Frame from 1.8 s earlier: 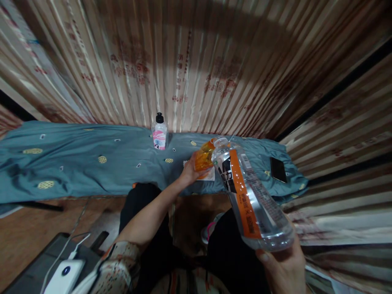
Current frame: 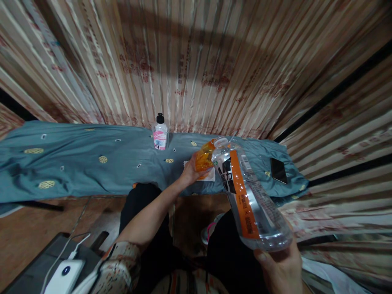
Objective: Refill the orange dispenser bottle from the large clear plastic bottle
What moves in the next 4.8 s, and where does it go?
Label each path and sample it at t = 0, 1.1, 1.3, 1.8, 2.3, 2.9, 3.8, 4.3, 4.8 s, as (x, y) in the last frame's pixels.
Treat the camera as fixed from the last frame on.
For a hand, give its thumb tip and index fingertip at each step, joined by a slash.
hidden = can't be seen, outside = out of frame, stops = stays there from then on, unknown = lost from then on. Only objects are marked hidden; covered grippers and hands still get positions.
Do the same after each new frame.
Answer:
large clear plastic bottle with orange label: (251, 197) (247, 196) (246, 196) (246, 197) (243, 196) (241, 195) (237, 195) stops
right hand: (251, 235)/(265, 212) (244, 238)/(258, 210) (241, 239)/(258, 208) (246, 245)/(257, 207) (242, 246)/(249, 203) (253, 222)/(255, 200) unknown

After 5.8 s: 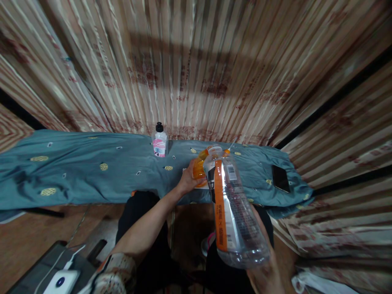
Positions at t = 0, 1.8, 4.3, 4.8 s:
right hand: (244, 250)/(244, 211) (244, 249)/(241, 207) (244, 240)/(242, 207) (236, 243)/(240, 209)

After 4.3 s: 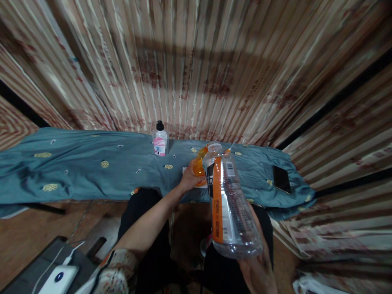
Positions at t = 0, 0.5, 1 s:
right hand: (241, 238)/(241, 206) (234, 242)/(239, 208) (236, 246)/(241, 208)

